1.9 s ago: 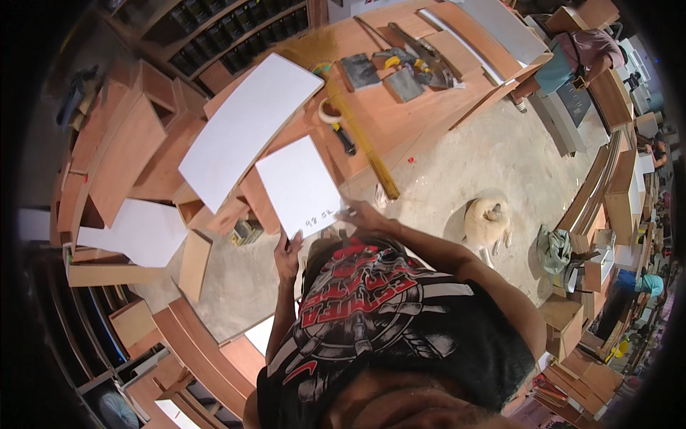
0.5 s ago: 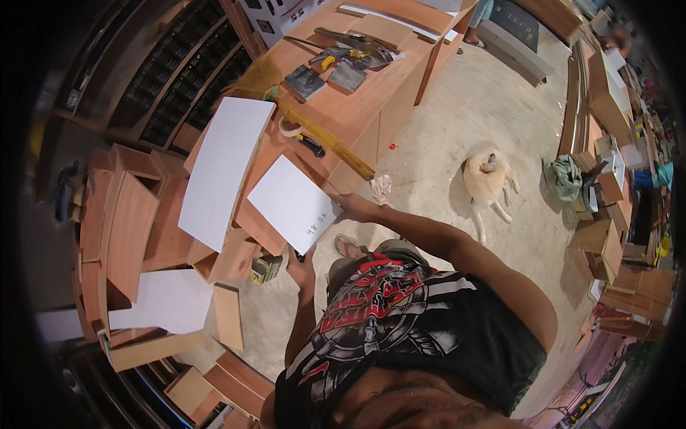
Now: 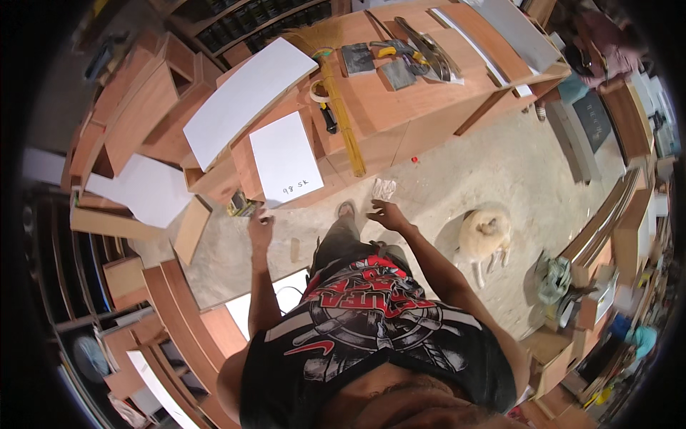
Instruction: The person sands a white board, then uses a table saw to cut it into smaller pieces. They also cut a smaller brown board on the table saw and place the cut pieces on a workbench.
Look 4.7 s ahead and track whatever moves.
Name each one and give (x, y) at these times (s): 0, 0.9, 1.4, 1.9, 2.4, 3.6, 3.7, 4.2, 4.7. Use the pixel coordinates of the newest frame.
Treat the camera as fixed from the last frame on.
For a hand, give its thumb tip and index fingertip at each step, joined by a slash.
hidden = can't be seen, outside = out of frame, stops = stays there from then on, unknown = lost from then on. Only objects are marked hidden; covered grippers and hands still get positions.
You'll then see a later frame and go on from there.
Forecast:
small brown plywood board: (453, 51) (453, 51) (448, 51) (456, 48) (468, 61) (381, 85) (381, 89) (386, 92) (390, 88)
stack of small brown plywood boards: hidden (453, 50) (450, 52) (458, 48) (466, 59) (380, 85) (381, 90) (386, 92) (389, 88)
left hand: (273, 217)/(260, 203) (462, 79)/(450, 76) (453, 80)/(430, 76) (456, 72)/(441, 74) (467, 83)/(451, 71) (402, 113)/(386, 99) (401, 119)/(383, 104) (403, 132)/(383, 108) (403, 130)/(394, 106)
right hand: (366, 216)/(372, 200) (474, 79)/(479, 78) (463, 81)/(471, 67) (471, 71)/(475, 68) (479, 94)/(469, 102) (367, 69)/(361, 59) (362, 71)/(353, 64) (365, 73)/(356, 73) (366, 70)/(359, 71)

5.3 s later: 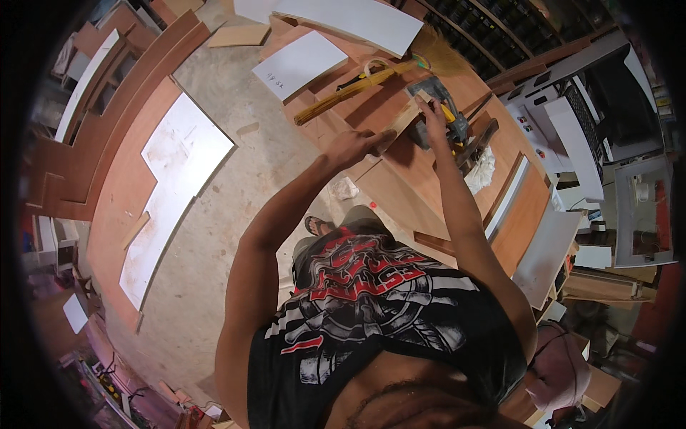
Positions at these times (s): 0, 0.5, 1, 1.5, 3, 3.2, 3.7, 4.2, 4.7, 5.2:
small brown plywood board: (401, 124) (405, 125) (389, 124) (343, 109) (310, 73) (307, 70) (304, 67) (305, 65) (309, 61) (285, 51)
stack of small brown plywood boards: (399, 122) (403, 123) (387, 120) (343, 109) (311, 74) (307, 72) (305, 69) (307, 67) (311, 64) (288, 53)
left hand: (371, 149)/(390, 135) (393, 147)/(380, 145) (371, 141)/(368, 115) (312, 126)/(301, 108) (303, 105)/(287, 103) (303, 104)/(285, 102) (300, 100)/(281, 100) (303, 95)/(284, 97) (304, 79)/(287, 90) (276, 75)/(269, 77)
right hand: (419, 100)/(421, 97) (424, 100)/(425, 96) (412, 91)/(409, 92) (377, 94)/(372, 79) (355, 74)/(353, 62) (352, 71)/(347, 60) (349, 71)/(344, 59) (351, 68)/(346, 56) (344, 57)/(352, 53) (317, 49)/(323, 50)

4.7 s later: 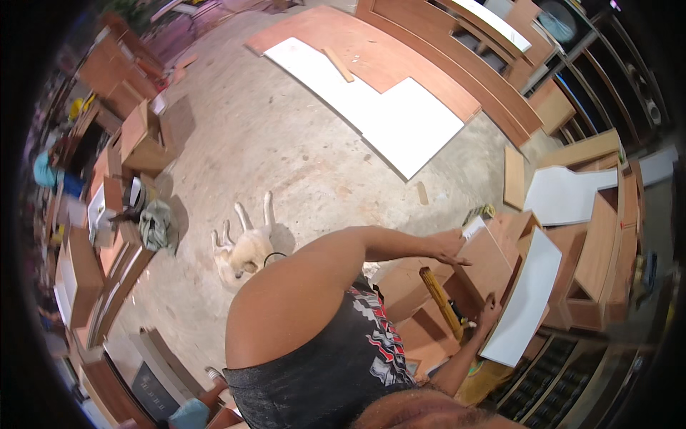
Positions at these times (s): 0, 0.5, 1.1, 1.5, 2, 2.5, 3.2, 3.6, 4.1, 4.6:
small brown plywood board: (485, 263) (494, 238) (327, 92) (252, 52) (197, 40) (197, 19) (191, 3) outside outside outside
stack of small brown plywood boards: (482, 265) (492, 241) (320, 87) (245, 46) (195, 37) (194, 15) (189, 1) outside stops
left hand: (468, 263)/(458, 245) (473, 236)/(472, 227) (316, 115)/(310, 103) (245, 76)/(236, 71) (194, 57)/(183, 64) (190, 28)/(191, 34) (187, 13)/(187, 16) (183, 7)/(184, 10) (181, 7)/(182, 8) (182, 0)/(182, 3)
right hand: (487, 294)/(492, 299) (496, 271)/(494, 275) (366, 123)/(372, 119) (288, 65)/(289, 65) (220, 41)/(222, 42) (218, 19)/(219, 21) (204, 2)/(204, 4) outside outside outside

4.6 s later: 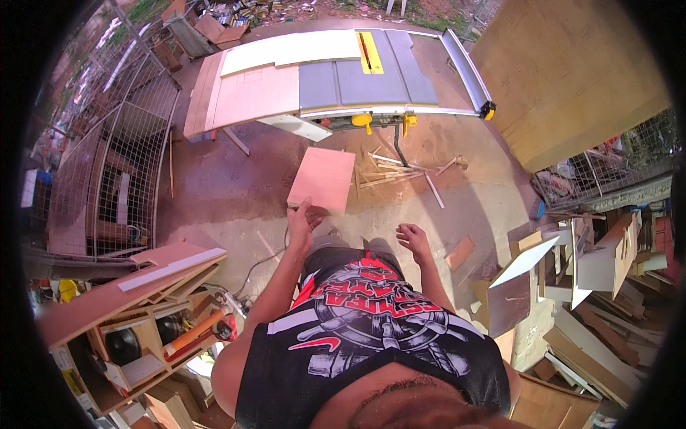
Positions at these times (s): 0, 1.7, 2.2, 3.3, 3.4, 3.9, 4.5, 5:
small brown plywood board: (323, 179) (340, 45) (304, 79) (264, 97) stops
stack of small brown plywood boards: (323, 181) (341, 47) (305, 81) (265, 99) stops
silver table saw rip fence: (467, 71) (467, 71) (467, 71) (467, 71) (467, 71) (467, 71) (445, 71) (420, 44)
left hand: (309, 196)/(306, 197) (338, 55)/(338, 59) (300, 99)/(297, 102) (347, 104)/(326, 99) (349, 103)/(328, 97) (347, 106)/(325, 101) (347, 103)/(325, 95) (339, 96)/(322, 92)
right hand: (402, 226)/(400, 226) (405, 89)/(409, 89) (407, 90)/(411, 91) (416, 110)/(412, 115) (416, 111)/(412, 116) (484, 81)/(487, 87) (465, 89)/(457, 100) (423, 49)/(428, 50)

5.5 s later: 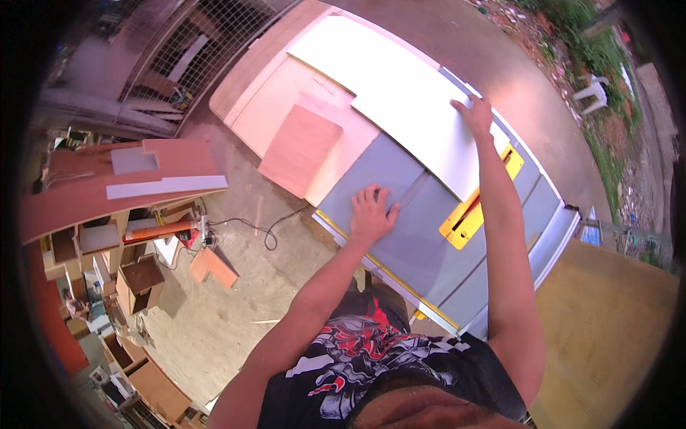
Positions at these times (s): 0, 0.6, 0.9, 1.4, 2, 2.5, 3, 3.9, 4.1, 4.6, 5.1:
small brown plywood board: (300, 150) (300, 150) (300, 150) (300, 150) (300, 150) (300, 150) (300, 150) (300, 150) (299, 142) (304, 149) (450, 265)
silver table saw rip fence: (549, 249) (549, 249) (527, 279) (530, 277) (528, 272) (529, 275) (527, 273) (521, 285) (521, 285) (521, 272) (519, 289)
left hand: (394, 205)/(385, 192) (390, 201)/(380, 187) (389, 199)/(379, 186) (396, 204)/(383, 191) (386, 203)/(373, 190) (389, 202)/(376, 188) (388, 200)/(375, 187) (348, 180)/(334, 162) (303, 170)/(266, 141) (313, 184)/(277, 152) (436, 287)/(430, 249)
right hand: (448, 101)/(467, 95) (519, 216)/(523, 215) (509, 264)/(522, 252) (519, 266)/(526, 262) (513, 266)/(519, 264) (518, 268)/(527, 263) (517, 264)/(551, 264) (414, 309)/(416, 299) (422, 304)/(418, 297) (419, 292)/(421, 300) (409, 300)/(405, 294)

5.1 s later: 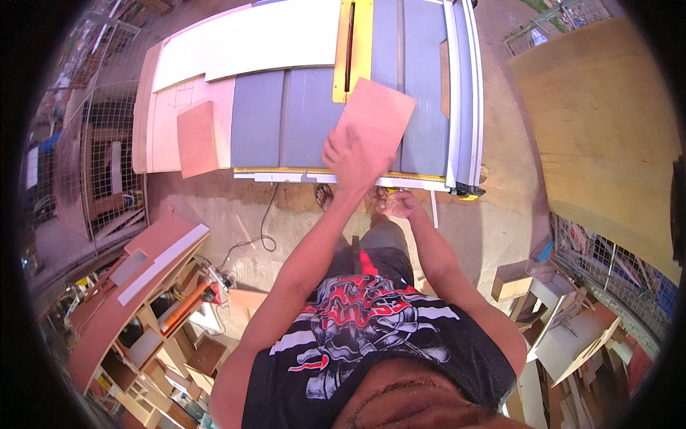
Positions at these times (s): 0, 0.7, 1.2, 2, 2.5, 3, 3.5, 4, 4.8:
small brown plywood board: (374, 123) (386, 101) (409, 97) (399, 94) (397, 93) (391, 93) (387, 92) (384, 92) (381, 91)
silver table saw rip fence: (465, 94) (465, 92) (454, 96) (448, 88) (444, 81) (445, 90) (435, 91) (440, 92) (443, 96)
left hand: (388, 158)/(348, 126) (390, 147)/(362, 119) (392, 143)/(388, 119) (394, 142)/(382, 119) (390, 140)/(379, 112) (390, 143)/(378, 110) (384, 145)/(376, 112) stops
right hand: (388, 195)/(381, 192) (394, 201)/(386, 195) (384, 200)/(390, 194) (387, 196)/(395, 193) (396, 203)/(395, 204) (396, 201)/(403, 196) (393, 204)/(393, 206) (396, 207)/(397, 205) (402, 200)/(405, 201)

